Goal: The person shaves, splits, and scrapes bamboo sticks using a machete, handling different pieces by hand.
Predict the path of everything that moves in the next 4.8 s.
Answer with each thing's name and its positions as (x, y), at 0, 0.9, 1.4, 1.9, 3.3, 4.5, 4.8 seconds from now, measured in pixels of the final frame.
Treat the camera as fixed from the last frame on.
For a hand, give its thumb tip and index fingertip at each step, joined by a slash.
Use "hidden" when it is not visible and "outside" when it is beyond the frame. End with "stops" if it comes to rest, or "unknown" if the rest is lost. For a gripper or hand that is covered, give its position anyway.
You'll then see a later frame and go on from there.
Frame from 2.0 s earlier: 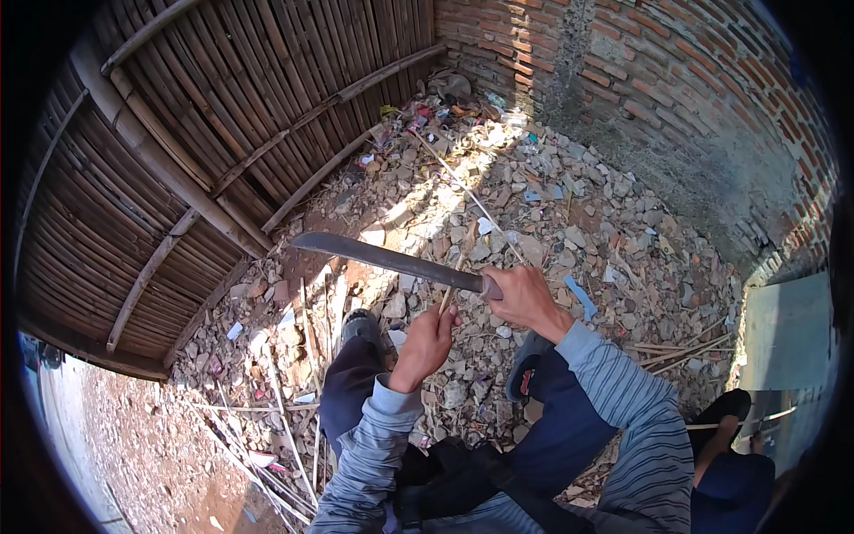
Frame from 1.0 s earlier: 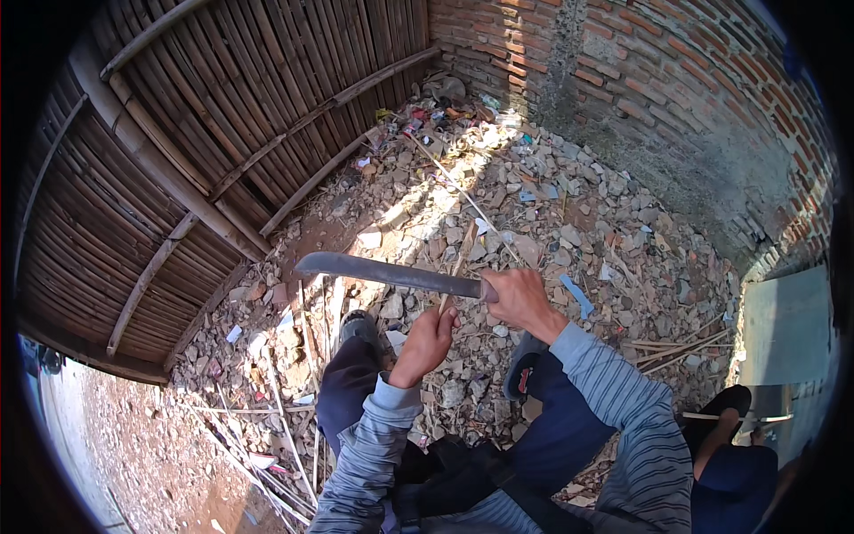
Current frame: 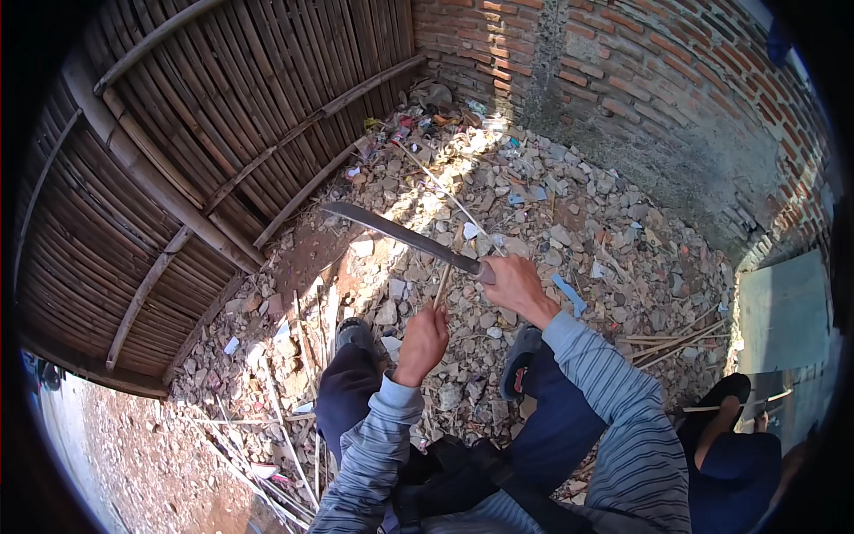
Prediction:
machete with wooden handle: (414, 239) (420, 241) (471, 192) (472, 202) (462, 200) (520, 166) (509, 158)
flat split bamboo stick: (439, 295) (442, 296) (447, 296) (449, 290) (441, 294) (391, 318) (417, 290)
left hand: (442, 310)/(440, 317) (443, 316)/(435, 312) (449, 313)/(450, 320) (454, 310)/(451, 322) (452, 320)/(438, 312) (392, 348)/(408, 367) (412, 313)/(420, 340)
right hand: (489, 286)/(488, 273) (479, 293)/(486, 284) (495, 266)/(506, 278) (500, 260)/(514, 275) (497, 259)/(520, 271) (533, 234)/(543, 257) (526, 241)/(545, 255)

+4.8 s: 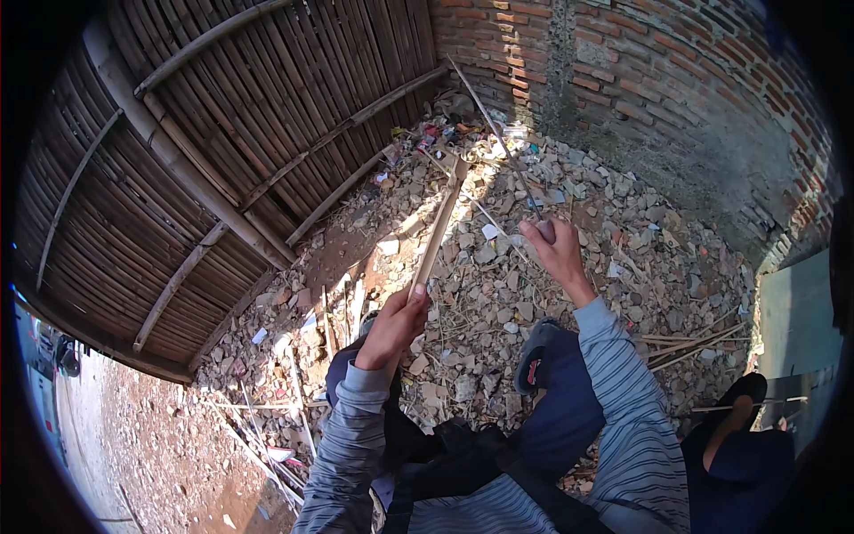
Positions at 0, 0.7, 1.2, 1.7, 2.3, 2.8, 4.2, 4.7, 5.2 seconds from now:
machete with wooden handle: (507, 152) (417, 248) (440, 214) (449, 208) (420, 241) (419, 240) (429, 227) (454, 198) (444, 203)
flat split bamboo stick: (426, 264) (441, 263) (445, 267) (450, 269) (451, 272) (450, 275) (452, 272) (458, 272) (464, 269)
left hand: (421, 284)/(427, 309) (440, 281)/(443, 300) (444, 287)/(445, 306) (448, 290)/(448, 308) (450, 293)/(453, 311) (448, 296)/(446, 300) (447, 300)/(442, 298) (454, 299)/(456, 307) (457, 294)/(463, 311)
right hand: (524, 224)/(544, 239) (486, 284)/(492, 266) (503, 263)/(503, 256) (507, 256)/(508, 249) (494, 273)/(492, 259) (492, 273)/(492, 263) (499, 267)/(498, 255) (505, 253)/(511, 248) (504, 255)/(510, 248)

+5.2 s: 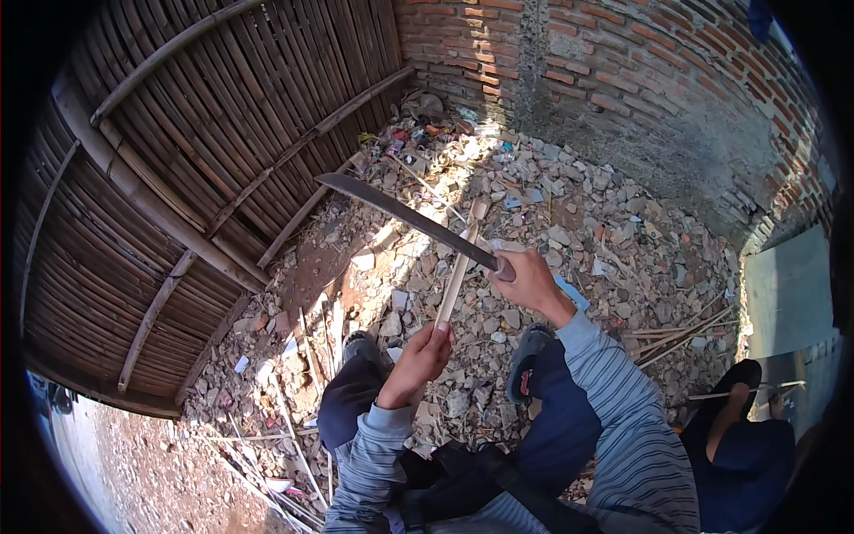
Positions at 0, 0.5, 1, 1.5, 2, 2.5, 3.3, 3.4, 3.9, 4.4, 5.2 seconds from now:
machete with wooden handle: (422, 223) (399, 273) (395, 284) (396, 281) (415, 263) (432, 234) (440, 228) (448, 229) (420, 256) (475, 194) (412, 286)
left hand: (445, 325)/(452, 342) (431, 320)/(439, 347) (441, 333)/(434, 342) (439, 336)/(431, 343) (442, 339)/(430, 342) (443, 344)/(428, 343) (450, 344)/(436, 344) (450, 342)/(436, 345) (447, 336)/(432, 341) (446, 346)/(431, 349) (447, 339)/(432, 340)
right hand: (491, 277)/(497, 267) (491, 294)/(485, 281) (483, 307)/(480, 297) (487, 289)/(487, 282) (498, 280)/(497, 270) (503, 278)/(503, 270) (500, 286)/(508, 279) (490, 289)/(507, 293) (478, 288)/(502, 288) (509, 236)/(531, 251) (472, 301)/(500, 292)

